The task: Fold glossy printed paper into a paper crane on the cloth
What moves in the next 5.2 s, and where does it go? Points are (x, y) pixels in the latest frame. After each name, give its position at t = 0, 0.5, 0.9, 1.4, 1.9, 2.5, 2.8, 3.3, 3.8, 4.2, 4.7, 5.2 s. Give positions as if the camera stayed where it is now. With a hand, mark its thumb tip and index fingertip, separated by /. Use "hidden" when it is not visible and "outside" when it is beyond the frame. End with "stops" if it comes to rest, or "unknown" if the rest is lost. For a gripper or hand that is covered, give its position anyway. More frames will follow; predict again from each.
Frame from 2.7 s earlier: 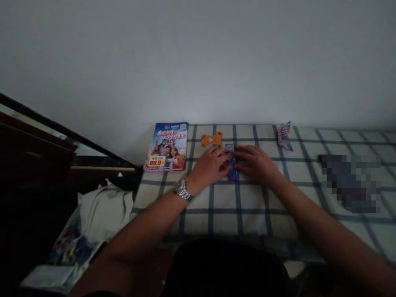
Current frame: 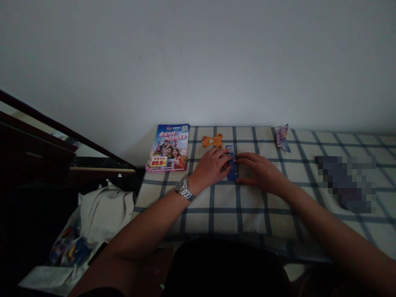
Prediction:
folded glossy printed paper: (231, 164) (231, 164) (231, 164) (231, 164) (232, 163) (231, 164) (232, 164) (229, 161) (225, 158) (226, 161) (227, 159) (228, 157)
right hand: (238, 177)/(235, 164) (237, 160)/(236, 160) (235, 150)/(235, 152) (235, 145)/(235, 146) (235, 144)/(235, 145) (235, 160)/(230, 156) (235, 159)/(230, 155) (236, 159)/(231, 154) (237, 161)/(233, 158) stops

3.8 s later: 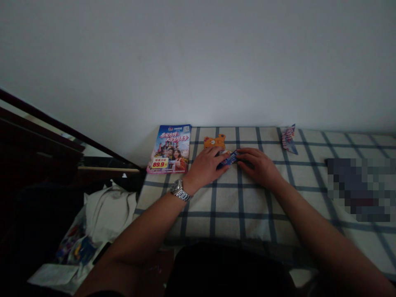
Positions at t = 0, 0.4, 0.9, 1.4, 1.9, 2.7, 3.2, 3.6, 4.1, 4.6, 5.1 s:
folded glossy printed paper: (228, 160) (229, 162) (230, 161) (231, 159) (232, 160) (233, 156) (233, 153) (233, 153) (235, 154) stops
left hand: (229, 166)/(231, 155) (229, 168)/(234, 158) (229, 167)/(233, 159) (231, 167)/(234, 160) (231, 167)/(233, 161) (227, 159)/(229, 156) (226, 158)/(228, 155) (227, 158)/(228, 155) (229, 160)/(230, 157) (232, 163)/(233, 160) (231, 167)/(235, 164)

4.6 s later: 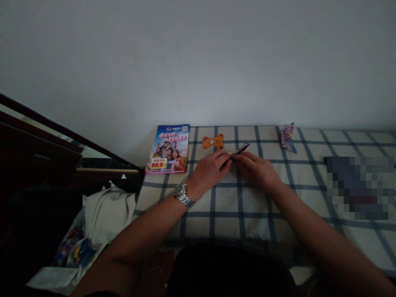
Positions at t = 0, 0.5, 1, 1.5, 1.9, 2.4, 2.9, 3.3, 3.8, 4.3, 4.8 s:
left hand: (231, 162)/(232, 160) (231, 167)/(234, 164) (228, 167)/(230, 166) (224, 161)/(229, 160) (226, 161)/(231, 160) (227, 165)/(228, 163) (229, 164)/(226, 165) (228, 163)/(227, 164) (226, 160)/(225, 162) (229, 161)/(228, 160) (225, 161)/(229, 146)

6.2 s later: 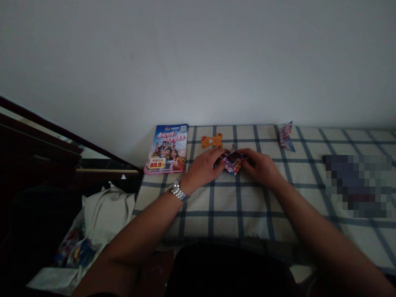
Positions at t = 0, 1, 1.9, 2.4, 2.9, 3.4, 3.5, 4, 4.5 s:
left hand: (223, 161)/(229, 153) (223, 165)/(231, 158) (222, 162)/(235, 154) (225, 154)/(228, 146) (227, 155)/(225, 159) (226, 154)/(222, 160) (226, 154)/(222, 161) (226, 154)/(222, 162) (228, 158)/(226, 162)

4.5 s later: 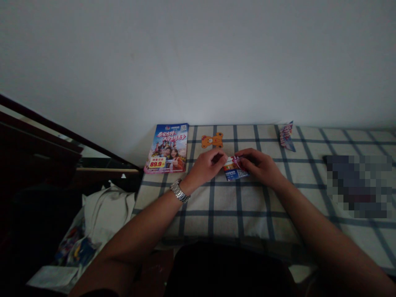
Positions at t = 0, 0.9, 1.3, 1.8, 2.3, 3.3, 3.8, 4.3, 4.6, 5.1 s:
folded glossy printed paper: (234, 168) (232, 171) (232, 171) (233, 173) (233, 174) (232, 166) (231, 160) (232, 162) (232, 165) (231, 165)
left hand: (229, 158)/(226, 162) (232, 160)/(228, 162) (231, 159)/(228, 163) (232, 161)/(229, 164) (232, 162)/(229, 166) (228, 158)/(226, 159) (226, 154)/(222, 157) (229, 160)/(228, 147) (234, 166)/(234, 157) (232, 168)/(232, 157)

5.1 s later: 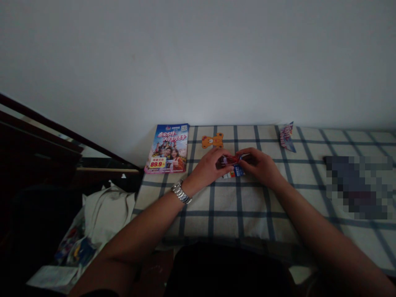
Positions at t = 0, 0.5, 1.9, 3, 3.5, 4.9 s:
left hand: (232, 168)/(232, 158) (231, 167)/(231, 157) (230, 162)/(231, 157) stops
right hand: (238, 162)/(238, 156) (238, 161)/(237, 153) (235, 164)/(232, 153) (236, 163)/(235, 149) (237, 162)/(230, 155) (236, 162)/(232, 161)

